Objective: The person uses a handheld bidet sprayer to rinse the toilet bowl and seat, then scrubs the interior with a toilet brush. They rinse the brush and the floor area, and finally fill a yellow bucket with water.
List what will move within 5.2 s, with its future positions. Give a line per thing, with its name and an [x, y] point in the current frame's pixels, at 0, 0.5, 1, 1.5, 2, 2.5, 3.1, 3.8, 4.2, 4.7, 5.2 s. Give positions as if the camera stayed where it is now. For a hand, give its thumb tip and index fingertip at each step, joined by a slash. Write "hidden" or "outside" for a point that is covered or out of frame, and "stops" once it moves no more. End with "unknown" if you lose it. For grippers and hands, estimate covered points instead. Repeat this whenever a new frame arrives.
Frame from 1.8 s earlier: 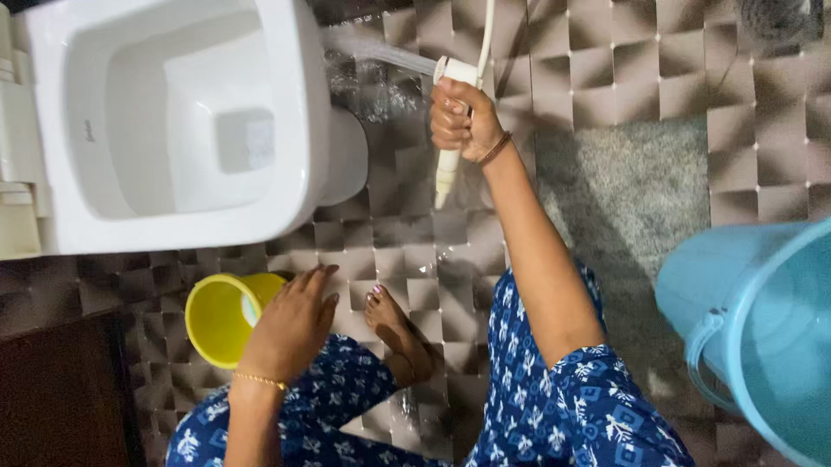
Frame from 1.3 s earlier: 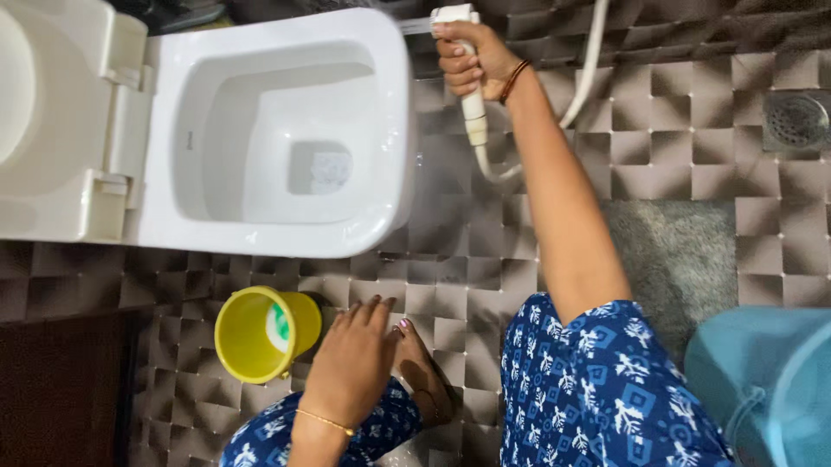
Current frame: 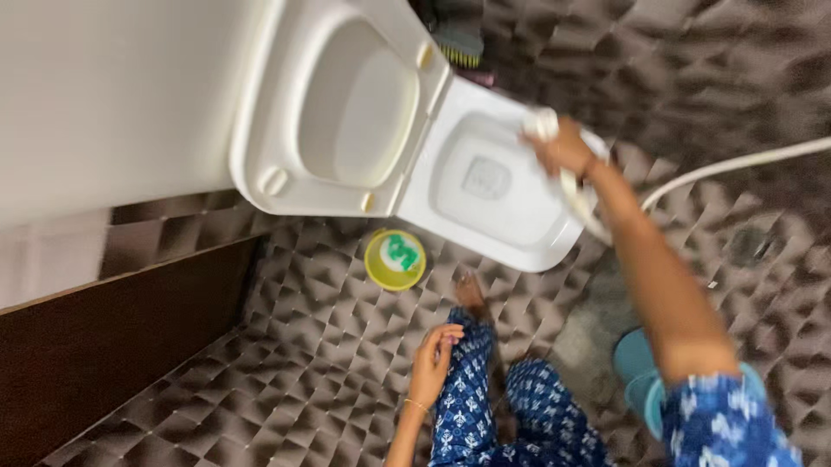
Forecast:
white handheld bidet sprayer: [556, 153] [527, 272] [557, 265] [573, 285] [588, 265] [595, 252] [579, 252] [544, 251] [571, 254] [599, 208] [599, 209]
left hand: [448, 338]/[456, 330] [523, 180]/[525, 175] [540, 180]/[544, 177] [596, 302]/[557, 268] [600, 280]/[581, 260] [600, 274]/[577, 248] [591, 268]/[571, 247] [562, 260]/[538, 253] [608, 281]/[553, 249] [555, 314]/[531, 292] [539, 315]/[530, 300]
right hand: [522, 130]/[538, 148] [508, 267]/[522, 277] [537, 259]/[550, 272] [552, 255]/[553, 253] [521, 184]/[504, 189] [516, 173]/[539, 190] [521, 185]/[521, 192] [561, 231]/[550, 244] [566, 267]/[555, 251] [570, 212]/[588, 210] [571, 213]/[587, 208]

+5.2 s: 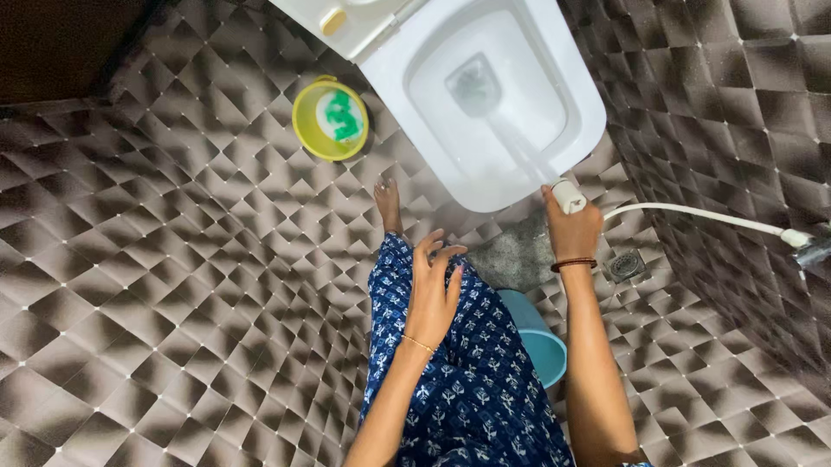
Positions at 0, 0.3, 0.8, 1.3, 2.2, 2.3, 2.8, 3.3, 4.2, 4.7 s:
white handheld bidet sprayer: [569, 200] [557, 176] [554, 170] [556, 178] [546, 176] [553, 171] [518, 145] [536, 187] [523, 186] [557, 212]
left hand: [460, 268]/[461, 249] [459, 268]/[461, 250] [458, 271]/[462, 254] [458, 270]/[461, 253] [457, 273]/[460, 257] [455, 272]/[459, 256] [454, 272]/[455, 252] [456, 274]/[454, 251] [455, 279]/[448, 250] [455, 289]/[451, 263]
right hand: [544, 188]/[557, 192] [531, 167]/[545, 181] [537, 162]/[550, 173] [539, 170]/[555, 178] [533, 168]/[554, 177] [541, 164]/[561, 175] [507, 146]/[516, 160] [522, 188]/[544, 201] [513, 185]/[534, 190] [537, 209]/[550, 213]

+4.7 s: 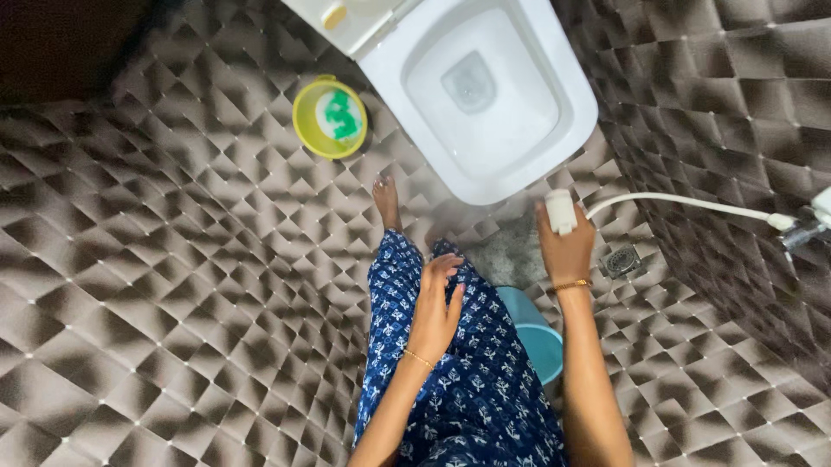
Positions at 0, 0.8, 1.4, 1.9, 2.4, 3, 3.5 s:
white handheld bidet sprayer: [561, 214] outside outside stops
left hand: [461, 287]/[457, 262] [550, 299]/[559, 263] [462, 272]/[465, 227] [281, 37]/outside unknown
right hand: [537, 208]/[550, 211] outside [784, 154]/[809, 166] outside unknown

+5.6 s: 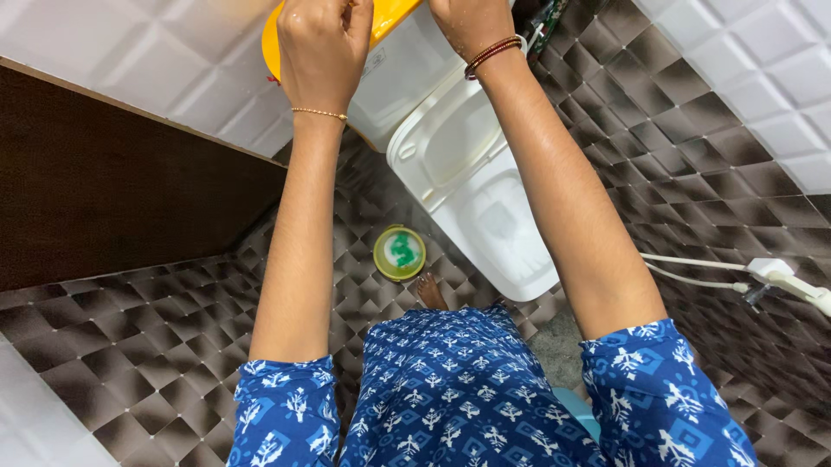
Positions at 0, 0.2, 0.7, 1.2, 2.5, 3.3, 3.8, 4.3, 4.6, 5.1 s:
toilet brush with white handle and grey head: hidden hidden hidden hidden [527, 67] [565, 225] [503, 335] [510, 330] [536, 351] [550, 329]
left hand: outside/[348, 13] outside/[353, 12] outside/[341, 15] outside [360, 3]/[357, 1] unknown

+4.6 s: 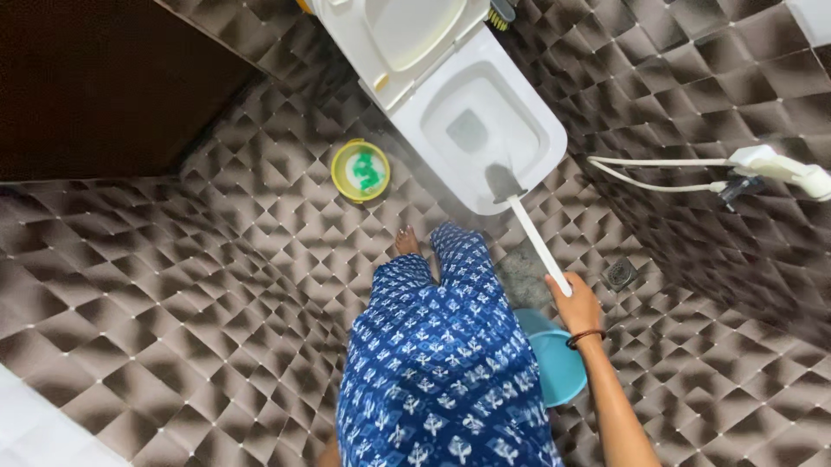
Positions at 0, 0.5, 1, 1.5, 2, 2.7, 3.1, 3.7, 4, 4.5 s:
toilet brush with white handle and grey head: [527, 227] [541, 211] [508, 152] [481, 135] [483, 132] [486, 135] [476, 139] [491, 134] [480, 140] [478, 136]
left hand: [363, 316]/[362, 314] [388, 305]/[389, 307] [478, 246]/[481, 246] [477, 243]/[477, 240] [475, 249]/[471, 244] [475, 250]/[471, 245] [476, 251]/[473, 246] [473, 248]/[469, 242] [477, 248]/[474, 242] [472, 240]/[469, 235]
right hand: [549, 278]/[555, 281] [566, 249]/[567, 254] [521, 159]/[522, 157] [488, 143]/[487, 139] [504, 135]/[503, 137] [499, 152]/[494, 154] [482, 146]/[479, 146] [507, 145]/[508, 147] [492, 149]/[493, 151] [490, 144]/[489, 144]

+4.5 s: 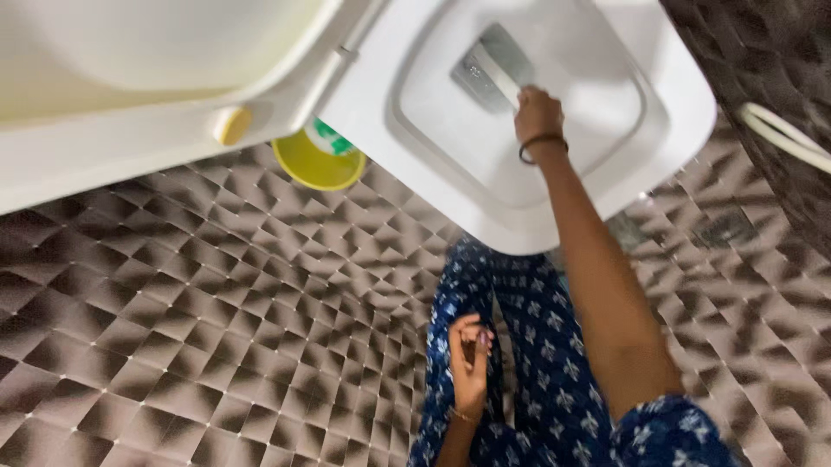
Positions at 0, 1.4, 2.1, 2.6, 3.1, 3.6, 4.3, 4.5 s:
toilet brush with white handle and grey head: [499, 77] [558, 178] [553, 133] [609, 131] [642, 146] [635, 154] [632, 196] [625, 223]
small yellow bucket: [319, 153] [333, 206] [453, 266] [502, 245] [542, 237] [536, 233] [537, 266] [539, 291]
green scrubbing cloth: [334, 137] [335, 202] [438, 239] [493, 216] [523, 213] [476, 189] [436, 114] [448, 128]
left hand: [481, 333]/[477, 315] [335, 248]/[330, 231] [415, 378]/[444, 350] [482, 269]/[464, 256] [535, 242]/[521, 217] [486, 254]/[472, 212] [458, 169]/[444, 138] [492, 193]/[482, 163]
right hand: [521, 93]/[519, 92] [617, 266]/[618, 234] [536, 266]/[531, 248] [546, 279]/[551, 248] [569, 274]/[575, 246] [563, 273]/[569, 253] [551, 309]/[560, 288] [551, 331]/[561, 306]

